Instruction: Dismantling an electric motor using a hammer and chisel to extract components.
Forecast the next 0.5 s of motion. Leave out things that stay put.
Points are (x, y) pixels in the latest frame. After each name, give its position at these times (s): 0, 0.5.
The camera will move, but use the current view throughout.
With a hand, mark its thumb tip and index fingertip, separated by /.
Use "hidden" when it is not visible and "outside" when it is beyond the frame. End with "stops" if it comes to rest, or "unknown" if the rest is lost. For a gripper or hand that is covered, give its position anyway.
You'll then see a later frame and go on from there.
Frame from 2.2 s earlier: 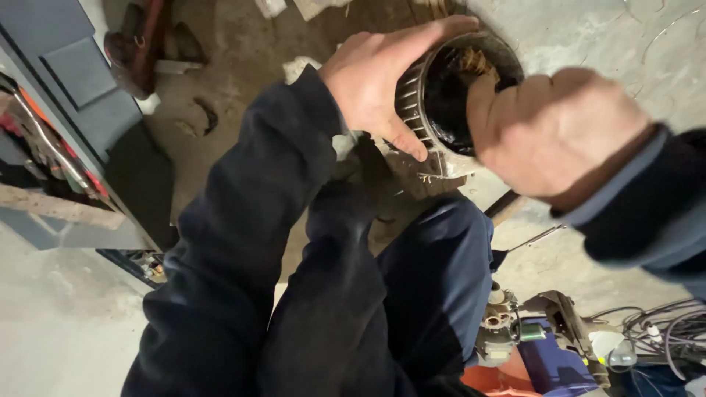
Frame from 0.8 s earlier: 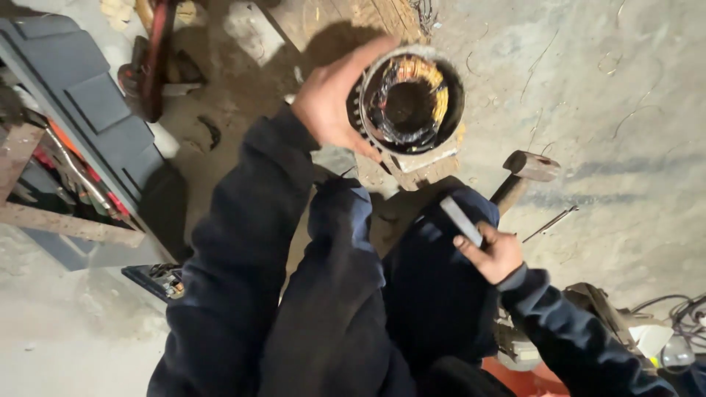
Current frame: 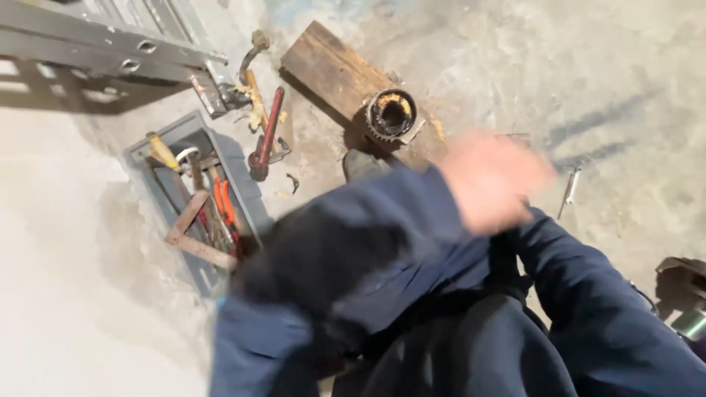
left hand: (526, 213)/(549, 177) (539, 349)/(550, 320)
right hand: (457, 191)/(468, 188) (471, 225)/(484, 221)

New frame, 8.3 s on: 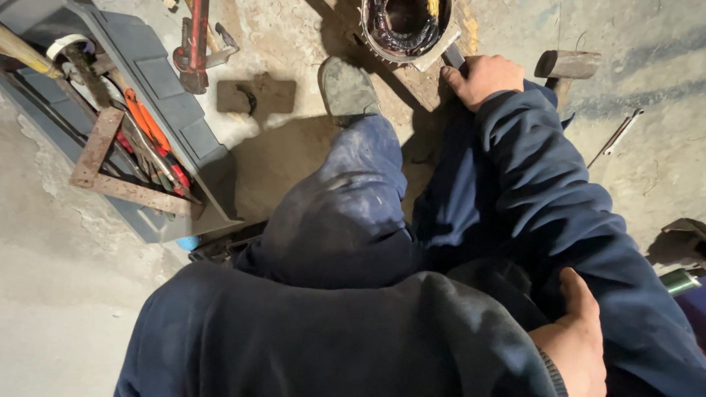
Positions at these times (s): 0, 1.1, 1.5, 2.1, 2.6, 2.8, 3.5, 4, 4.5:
finned electric motor housing with windings: (408, 24) (408, 24) (408, 24) (409, 30) (396, 26) (395, 32) (390, 23) (392, 21) (398, 55)
flat steel chisel: (455, 58) (456, 57) (452, 54) (451, 68) (452, 66) (471, 70) (422, 55) outside outside
right hand: (444, 72)/(470, 78) (446, 69)/(472, 74) (445, 67)/(468, 68) (445, 86)/(464, 76) (451, 92)/(469, 84) (470, 95)/(488, 83) (426, 83)/(436, 54) outside (460, 9)/(448, 16)

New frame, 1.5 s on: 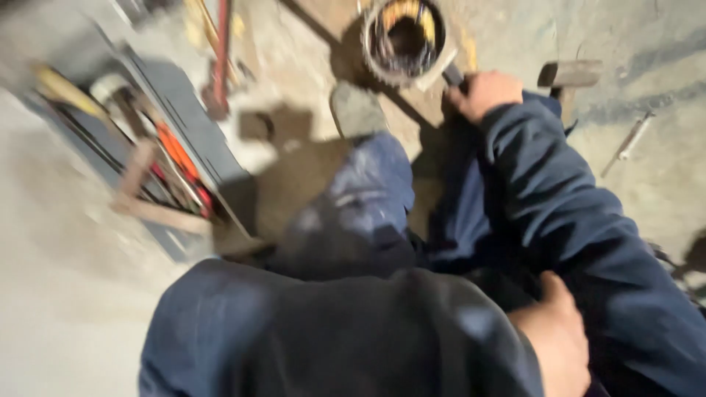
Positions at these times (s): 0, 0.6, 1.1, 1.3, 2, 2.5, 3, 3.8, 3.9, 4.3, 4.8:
finned electric motor housing with windings: (406, 40) (412, 58) (400, 55) (398, 60) (392, 53) (395, 51) (401, 80) (387, 62) (385, 61) (387, 59) (383, 65)
flat steel chisel: (455, 76) (454, 89) (455, 87) (473, 90) (424, 79) outside (468, 17) (461, 23) (448, 16) (433, 10) (391, 43)
left hand: (609, 381)/(632, 327) (399, 44)/outside (387, 34)/outside (389, 41)/(385, 2) (384, 97)/(344, 41) (400, 107)/(354, 15) (394, 124)/(365, 50) (384, 104)/(364, 38) stops
right hand: (448, 88)/(472, 88) (449, 105)/(468, 95) (456, 111)/(473, 102) (473, 113)/(490, 101) (429, 104)/(437, 77) outside (458, 36)/(447, 43) (465, 49)/(464, 37) (450, 50)/(454, 33) outside/(444, 0) (393, 40)/(403, 34)

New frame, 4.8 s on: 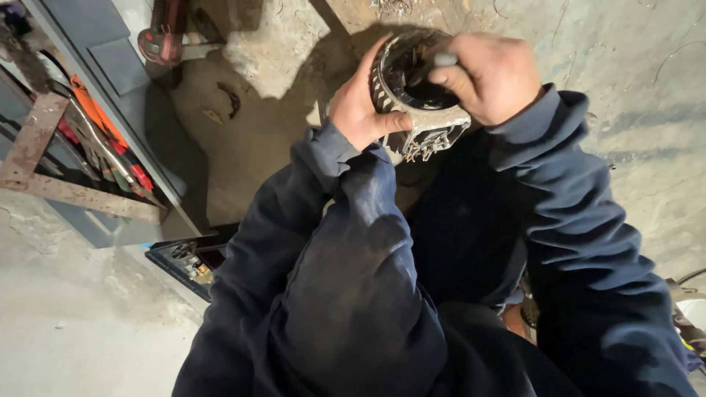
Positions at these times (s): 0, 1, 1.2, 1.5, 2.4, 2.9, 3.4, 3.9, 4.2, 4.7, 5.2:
finned electric motor housing with windings: (419, 94) (425, 108) (425, 108) (449, 108) (437, 82) (438, 77) (427, 83) (432, 78) (430, 77) (416, 62) (433, 22)
flat steel chisel: (432, 66) (436, 66) (437, 70) (437, 55) (445, 100) (449, 116) (444, 108) (447, 95) (447, 88) (454, 9) outside
left hand: (409, 130)/(387, 34) (414, 105)/outside (436, 82)/(475, 17) (436, 64)/outside (409, 88)/(419, 27) (409, 72)/(427, 33) (398, 66)/(426, 30) (401, 63)/(425, 32) (400, 57)/(422, 31) (399, 12)/outside outside
right hand: (440, 67)/(449, 57) (423, 76)/(436, 60) (428, 78)/(441, 59) (431, 66)/(440, 43) (448, 132)/(449, 97) (459, 143)/(465, 122) (460, 132)/(463, 116) (465, 120)/(464, 103) (459, 114)/(461, 93) (447, 13)/(453, 4) outside

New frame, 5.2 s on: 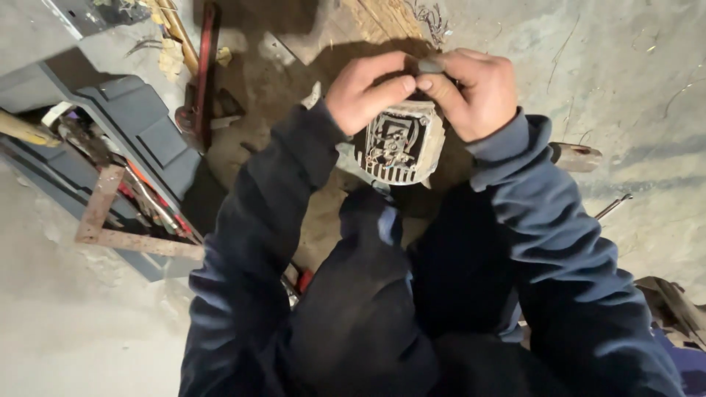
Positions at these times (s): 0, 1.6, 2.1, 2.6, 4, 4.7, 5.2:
finned electric motor housing with windings: (400, 135) (416, 118) stops
flat steel chisel: (426, 68) (431, 99) (431, 95) (435, 95) (428, 115) stops
lump hammer with wooden handle: (574, 158) (560, 188) (594, 119) (610, 81) outside (515, 122) (534, 111)
left hand: (410, 85)/(422, 78) (420, 104)/(437, 99) (418, 100)/(435, 96) (424, 98)/(442, 92) (416, 119)/(431, 111) stops
right hand: (420, 78)/(426, 69) (545, 207)/(561, 201) (573, 171)/(626, 132) (562, 142)/(636, 66) (621, 181)/(650, 169) (504, 189)/(545, 133) (519, 184)/(566, 129)

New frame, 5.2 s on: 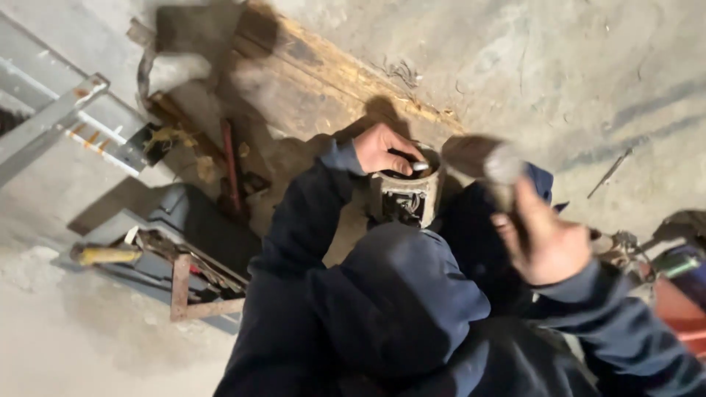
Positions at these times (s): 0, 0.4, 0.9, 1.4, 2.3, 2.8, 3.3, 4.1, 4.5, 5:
finned electric motor housing with windings: (406, 187) (406, 187) (406, 187) (406, 187) (406, 187) (404, 183) (421, 172) (434, 176) (435, 171) (439, 161)
flat steel chisel: (419, 167) (424, 170) (430, 175) (412, 186) (353, 154) (363, 192) (372, 175) (408, 143) (407, 155) (429, 149)
lump hammer with wooden handle: (494, 174) (461, 194) (552, 179) (551, 138) (556, 127) stops
left hand: (411, 175)/(422, 159) (409, 182)/(420, 168) (421, 181)/(431, 166) (411, 198)/(425, 186) (348, 170)/(369, 160) (377, 191)/(368, 163) (388, 175)/(378, 149) (421, 145)/(427, 124) (420, 159)/(429, 142) (438, 153)/(449, 142)
right hand: (502, 221)/(524, 179) (476, 232)/(488, 193) (533, 218)/(570, 177) (547, 159)/(555, 129) (455, 192)/(458, 157) (416, 214)/(431, 166) (421, 205)/(457, 155) (428, 200)/(464, 158) (431, 214)/(465, 163) (438, 208)/(472, 157)

